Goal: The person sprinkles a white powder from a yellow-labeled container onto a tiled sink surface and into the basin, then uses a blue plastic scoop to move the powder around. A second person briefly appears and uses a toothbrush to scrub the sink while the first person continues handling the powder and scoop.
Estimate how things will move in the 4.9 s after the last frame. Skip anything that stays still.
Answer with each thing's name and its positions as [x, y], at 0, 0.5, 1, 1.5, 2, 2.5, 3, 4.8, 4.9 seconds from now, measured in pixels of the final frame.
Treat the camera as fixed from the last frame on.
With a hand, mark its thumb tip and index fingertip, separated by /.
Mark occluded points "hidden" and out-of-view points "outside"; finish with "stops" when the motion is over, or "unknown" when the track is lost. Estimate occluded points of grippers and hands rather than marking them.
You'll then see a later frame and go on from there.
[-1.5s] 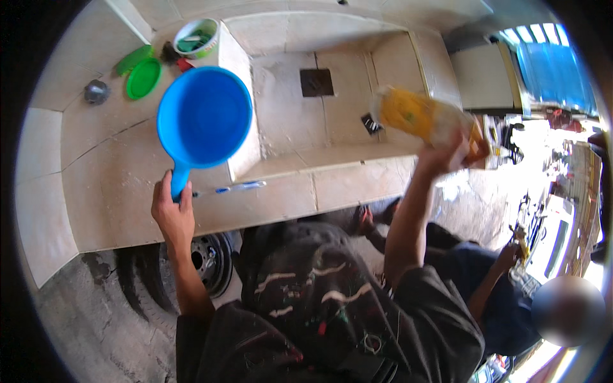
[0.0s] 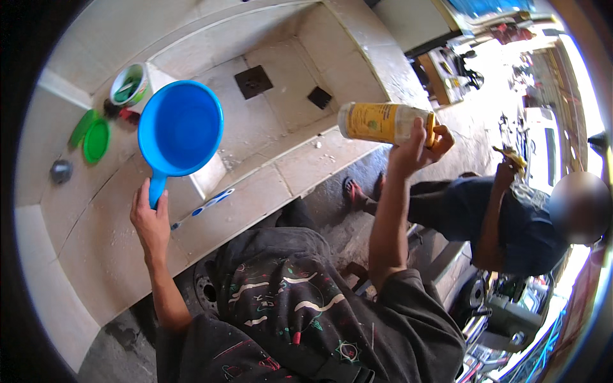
blue plastic scoop: [180, 131] [217, 118] [235, 103] [242, 102] [255, 103] [252, 106] [244, 100] [219, 114] [214, 113]
yellow-labeled baking soda container: [385, 124] [444, 126] [442, 118] [460, 99] [462, 83] [485, 94] [488, 69] outside outside
left hand: [161, 191]/[149, 179] [185, 172]/[174, 157] [206, 160]/[195, 147] [220, 147]/[214, 139] [233, 137]/[228, 133] [235, 143]/[229, 141] [234, 144]/[226, 139] [227, 157]/[209, 157] [226, 159]/[207, 157]
right hand: [423, 127]/[436, 127] [459, 129]/[470, 137] [455, 116]/[470, 125] [474, 109]/[487, 119] [480, 93]/[490, 102] [501, 104]/[504, 110] [494, 68]/[503, 79] outside outside

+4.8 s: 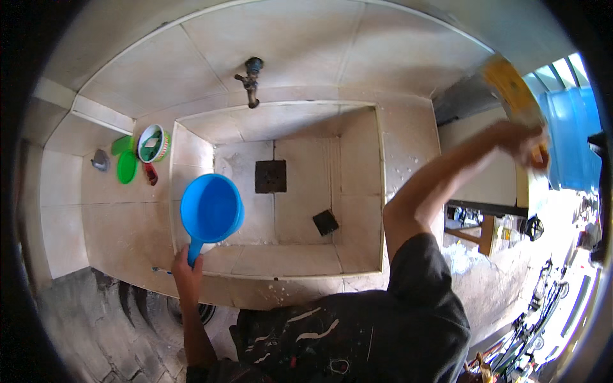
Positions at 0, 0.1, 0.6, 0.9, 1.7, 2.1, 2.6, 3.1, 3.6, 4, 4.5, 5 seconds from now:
blue plastic scoop: [212, 210] [207, 207] [212, 196] [216, 192] [213, 216] [210, 218] [208, 211] [197, 225] [183, 232] [166, 237] [159, 257] [139, 260]
yellow-labeled baking soda container: [515, 101] [496, 84] [439, 104] [451, 126] [405, 227] [395, 251] [440, 324] [348, 131] [315, 119] [167, 125] [107, 92] [95, 104]
left hand: [199, 253]/[188, 244] [197, 254]/[187, 244] [201, 245]/[191, 234] [198, 237]/[191, 229] [190, 243]/[184, 238] [189, 246]/[185, 236] [192, 248]/[186, 238] [187, 267]/[181, 258] [178, 276]/[169, 265] [169, 284]/[161, 273] [164, 299]/[157, 289] [149, 302]/[143, 295]
right hand: [542, 123]/[543, 141] [529, 112]/[529, 132] [453, 136]/[446, 115] [457, 160]/[451, 137] [400, 255]/[391, 230] [380, 283]/[387, 245] [402, 352]/[445, 344] [346, 167]/[396, 140] [328, 152]/[361, 128] [175, 142]/[192, 96] [106, 100]/[116, 66] [97, 115]/[102, 90]

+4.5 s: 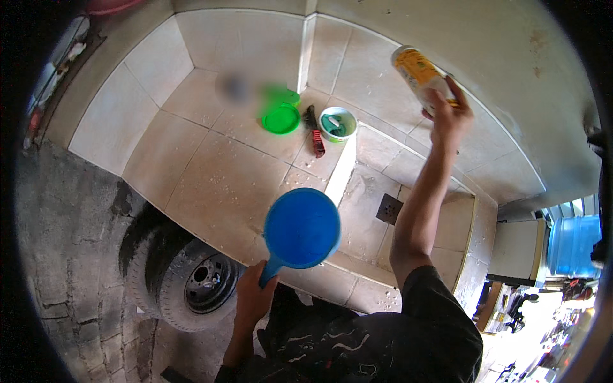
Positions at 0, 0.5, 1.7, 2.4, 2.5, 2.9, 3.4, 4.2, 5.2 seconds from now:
blue plastic scoop: [302, 230] [247, 219] [232, 211] [233, 207] [231, 208] [208, 213] [192, 209] [170, 232] [143, 266]
yellow-labeled baking soda container: [422, 79] [369, 56] [341, 68] [330, 71] [340, 75] [343, 111] [308, 148] [375, 154] [294, 173]
left hand: [276, 276]/[265, 262] [233, 272]/[222, 259] [215, 258]/[208, 247] [216, 258]/[207, 244] [213, 257]/[204, 244] [198, 265]/[187, 252] [185, 262]/[175, 250] [172, 284]/[166, 275] [158, 310]/[153, 305]
right hand: [432, 89]/[446, 78] [371, 67]/[387, 57] [343, 73]/[361, 68] [337, 79]/[351, 73] [343, 77]/[356, 74] [346, 115]/[363, 104] [321, 157]/[329, 141] [399, 183]/[394, 162] [320, 190]/[329, 156]

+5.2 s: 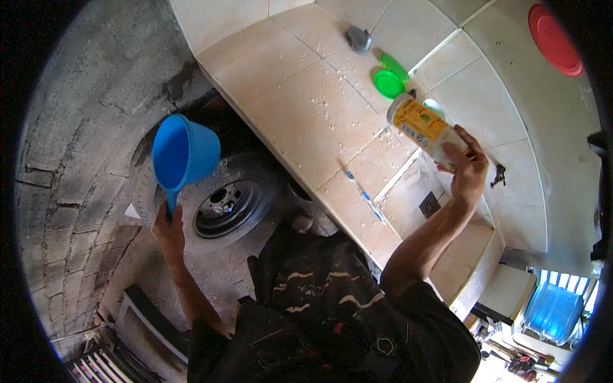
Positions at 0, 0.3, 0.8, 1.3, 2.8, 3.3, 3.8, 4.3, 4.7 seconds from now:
blue plastic scoop: [184, 154] [175, 163] [220, 120] [261, 121] [389, 123] [414, 139] [435, 166] [429, 200] [437, 201]
yellow-labeled baking soda container: [429, 130] [440, 123] [435, 147] [452, 181] [459, 247] [462, 263] [459, 272] [453, 263] [452, 259]
left hand: [179, 211]/[171, 203] [175, 215]/[170, 209] [193, 178]/[186, 162] [217, 172]/[210, 160] [343, 131]/[341, 115] [378, 142]/[373, 128] [405, 165]/[402, 152] [409, 197]/[410, 190] [428, 249]/[452, 222]
right hand: [451, 151]/[457, 133] [464, 141]/[470, 123] [456, 166]/[460, 150] [472, 191]/[475, 181] [466, 253]/[469, 243] [468, 263]/[471, 255] [470, 277]/[470, 271] [459, 270]/[464, 260] [458, 265]/[462, 252]

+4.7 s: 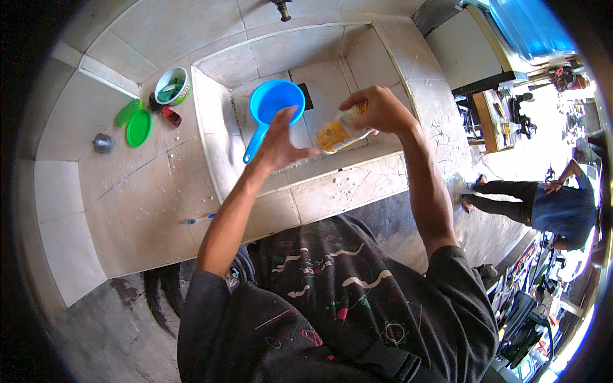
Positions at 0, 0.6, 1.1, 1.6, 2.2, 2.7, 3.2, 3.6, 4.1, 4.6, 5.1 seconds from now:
yellow-labeled baking soda container: [343, 129] [291, 124] [308, 121] [409, 126] [472, 109] [427, 65] [435, 51] [434, 56] [464, 90] [451, 76] [415, 58]
left hand: [314, 153]/[296, 105] [297, 146]/[282, 114] [306, 150]/[294, 115] [391, 123]/[397, 107] [325, 142]/[308, 97] [262, 154]/[247, 134] [245, 163]/[230, 153] [259, 154]/[247, 142] [266, 156]/[255, 146] [283, 162]/[274, 147] [380, 92]/[358, 70]
right hand: [357, 125]/[345, 108] [361, 90]/[353, 81] [320, 159]/[344, 110] [404, 121]/[431, 117] [481, 95]/[488, 87] [444, 58]/[458, 62] [444, 50]/[459, 54] [447, 51]/[463, 56] [478, 91]/[489, 98] [487, 60]/[485, 63] [416, 4]/[416, 9]

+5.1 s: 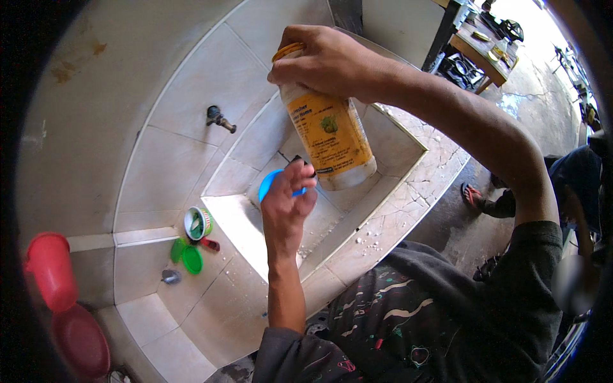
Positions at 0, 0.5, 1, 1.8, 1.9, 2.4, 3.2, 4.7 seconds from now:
yellow-labeled baking soda container: [325, 124] [285, 150] [264, 156] [221, 203] [211, 208] [253, 186] [246, 205] [268, 203]
left hand: [314, 191]/[297, 165] [293, 187]/[284, 156] [265, 200]/[274, 154] [200, 225]/[260, 193] [226, 219]/[255, 206] [231, 243]/[243, 185] [249, 248]/[249, 186] [255, 237]/[274, 195]
right hand: [273, 78]/[289, 65] [217, 102]/[235, 80] [174, 75]/[213, 79] [148, 114]/[189, 107] [153, 141]/[194, 110] [175, 178]/[203, 122] [156, 156]/[219, 128] [200, 150]/[245, 133]

